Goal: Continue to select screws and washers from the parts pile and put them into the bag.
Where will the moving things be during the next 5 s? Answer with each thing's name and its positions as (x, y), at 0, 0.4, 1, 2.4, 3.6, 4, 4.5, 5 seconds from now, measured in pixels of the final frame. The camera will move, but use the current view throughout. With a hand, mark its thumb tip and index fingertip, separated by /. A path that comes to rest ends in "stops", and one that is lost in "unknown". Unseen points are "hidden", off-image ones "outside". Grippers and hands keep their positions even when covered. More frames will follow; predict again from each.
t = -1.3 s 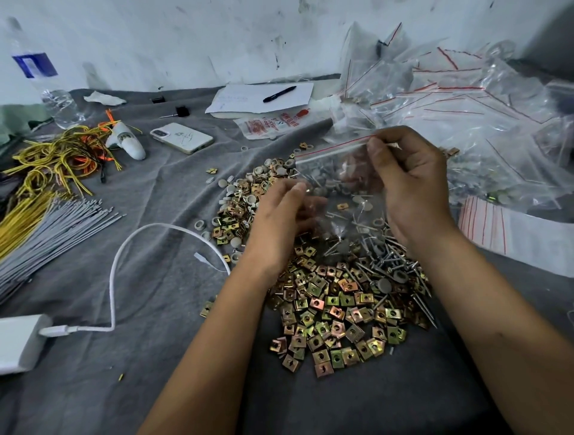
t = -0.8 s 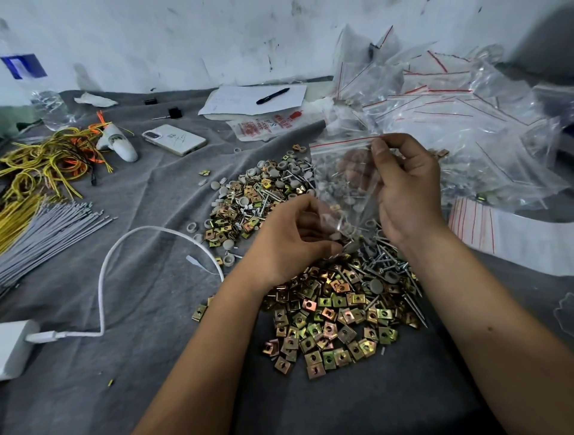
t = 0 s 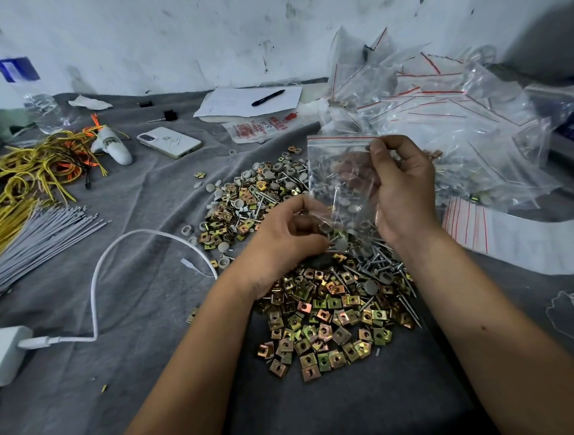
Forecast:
small clear zip bag with screws and washers: (342, 188) (340, 189) (340, 186) (313, 218) (317, 213) (317, 207) (315, 207) (319, 216)
left hand: (328, 248)/(326, 221) (338, 255)/(322, 218) (342, 252)/(317, 220) (310, 192)/(297, 189) (294, 198)/(294, 204) (289, 195)/(288, 199) (296, 197)/(288, 194) (304, 201)/(301, 201)
right hand: (372, 144)/(368, 146) (371, 144)/(367, 147) (370, 143)/(364, 144) (311, 189)/(308, 183) (323, 183)/(318, 180) (333, 175)/(328, 175) (332, 177)/(328, 177) (315, 194)/(315, 190)

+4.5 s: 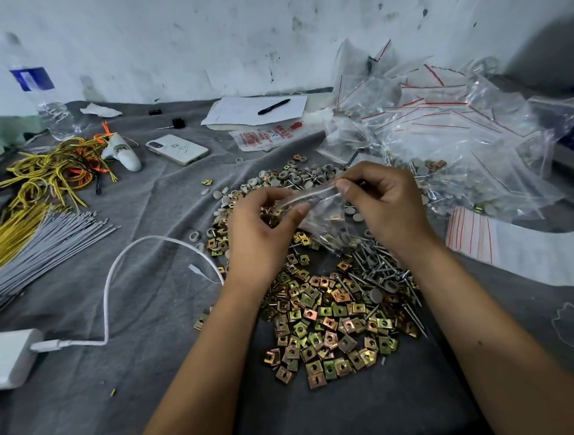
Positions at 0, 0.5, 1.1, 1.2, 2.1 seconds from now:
small clear zip bag with screws and washers: (321, 215) (325, 225) (323, 226) (324, 224) (419, 132)
left hand: (302, 205)/(295, 203) (311, 210)/(308, 210) (304, 210)/(303, 213) (304, 207)/(304, 209) (389, 68)/(382, 86)
right hand: (338, 186)/(334, 186) (321, 203)/(321, 199) (317, 203)/(317, 202) (319, 202)/(320, 199) (440, 75)/(432, 97)

